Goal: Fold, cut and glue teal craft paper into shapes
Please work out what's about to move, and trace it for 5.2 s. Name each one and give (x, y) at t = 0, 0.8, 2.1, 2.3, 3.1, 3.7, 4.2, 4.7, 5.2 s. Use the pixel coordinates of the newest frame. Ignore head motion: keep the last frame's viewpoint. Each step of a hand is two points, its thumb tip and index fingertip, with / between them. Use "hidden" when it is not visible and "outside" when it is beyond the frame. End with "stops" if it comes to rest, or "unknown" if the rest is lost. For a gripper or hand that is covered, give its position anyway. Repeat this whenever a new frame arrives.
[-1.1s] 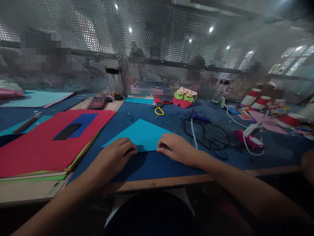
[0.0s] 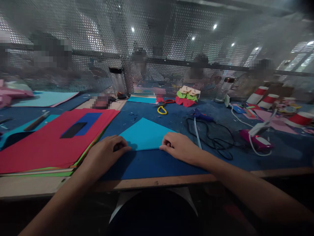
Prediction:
left hand: (132, 146)/(127, 149) (124, 146)/(122, 145) (117, 145)/(123, 145) (123, 145)/(129, 145) (143, 146)/(137, 150) (144, 147)/(149, 150) (147, 155)/(152, 152) (154, 159)/(154, 157) (155, 160)/(158, 151)
right hand: (161, 147)/(165, 148) (161, 147)/(166, 148) (161, 147)/(166, 148) (161, 147)/(166, 148) (160, 147)/(165, 148) (160, 147)/(165, 148) (159, 147)/(165, 148) (160, 147)/(166, 148) (166, 147)/(172, 148)

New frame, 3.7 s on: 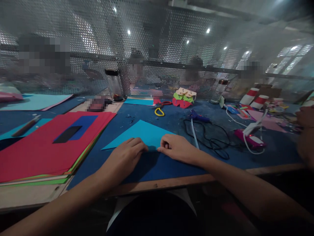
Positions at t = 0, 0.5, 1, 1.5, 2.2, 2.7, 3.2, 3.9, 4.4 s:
left hand: (142, 149)/(147, 152) (146, 158)/(151, 155) (152, 161)/(153, 159) (153, 162)/(156, 153) (152, 164)/(157, 154) (151, 165)/(157, 153) (151, 167)/(157, 152) (152, 165)/(157, 153) (151, 163)/(158, 152)
right hand: (158, 149)/(164, 150) (158, 149)/(163, 149) (158, 149)/(164, 150) (165, 149)/(170, 149) (173, 148)/(177, 148) (176, 147)/(180, 148) (179, 147)/(183, 148) (183, 145)/(185, 147) (183, 145)/(186, 148)

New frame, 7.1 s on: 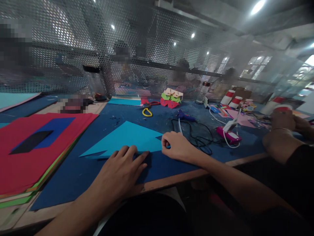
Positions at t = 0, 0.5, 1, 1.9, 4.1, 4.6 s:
teal paper triangle: (137, 142) (135, 142) (136, 142) (139, 138) (129, 147) (128, 147)
left hand: (141, 167)/(148, 153) (140, 167)/(147, 153) (141, 166)/(147, 154) (140, 150)/(141, 152) unknown
right hand: (164, 147)/(165, 148) (174, 146)/(174, 147) (171, 137)/(168, 138) (150, 149)/(146, 150) stops

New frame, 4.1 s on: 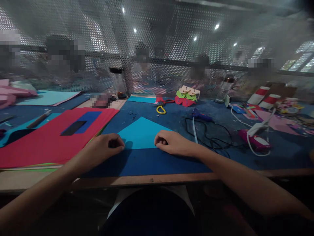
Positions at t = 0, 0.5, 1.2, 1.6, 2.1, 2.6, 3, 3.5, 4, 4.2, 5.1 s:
teal paper triangle: (140, 127) (140, 127) (140, 127) (140, 127) (140, 127) (140, 127) (143, 127) (143, 126) (142, 124) (139, 121) (139, 117)
right hand: (159, 145)/(157, 146) (160, 145)/(157, 146) (159, 145)/(157, 146) (158, 146)/(157, 146) (156, 147)/(157, 147) (156, 147)/(157, 147) (156, 147)/(157, 146) (156, 147)/(157, 147) (156, 148)/(157, 147) (156, 149)/(157, 147) (155, 152)/(156, 151)

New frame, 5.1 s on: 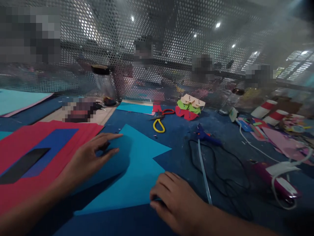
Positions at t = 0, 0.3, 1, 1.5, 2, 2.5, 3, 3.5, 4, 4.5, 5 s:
teal paper triangle: (134, 187) (134, 186) (135, 185) (140, 184) (145, 174) (145, 176) (142, 174) (143, 175) (143, 174) (140, 176) (139, 176)
teal paper triangle: (130, 148) (128, 147) (126, 132) (128, 141) stops
left hand: (121, 149)/(122, 135) (120, 150)/(124, 136) (120, 131)/(120, 122) (142, 178)/(145, 175) (135, 194)/(144, 189) (136, 196)/(143, 187) (136, 195)/(137, 187) (135, 190)/(139, 194) (128, 196)/(138, 196) (129, 195)/(128, 193) (126, 199)/(126, 191)
right hand: (152, 206)/(152, 203) (151, 206)/(153, 202) (150, 204)/(153, 199) (149, 206)/(153, 198) (148, 201)/(154, 195) (147, 199)/(152, 195) (149, 197)/(150, 190) (151, 194)/(152, 189) (153, 195)/(154, 190) stops

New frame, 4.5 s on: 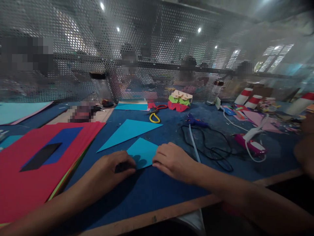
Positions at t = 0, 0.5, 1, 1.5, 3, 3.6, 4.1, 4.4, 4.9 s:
left hand: (134, 168)/(134, 169) (133, 172)/(132, 168) (132, 167)/(131, 170) (129, 169)/(129, 168) (125, 169)/(127, 171) (125, 167)/(125, 170) (125, 166)/(121, 167) (125, 166)/(121, 169) (124, 166)/(119, 168)
right hand: (154, 166)/(155, 163) (154, 165)/(154, 163) (154, 164)/(155, 161) (155, 164)/(156, 162) (156, 164)/(157, 162) (167, 161)/(168, 162) (165, 158)/(173, 158) (165, 158)/(174, 158) (166, 157)/(176, 159)

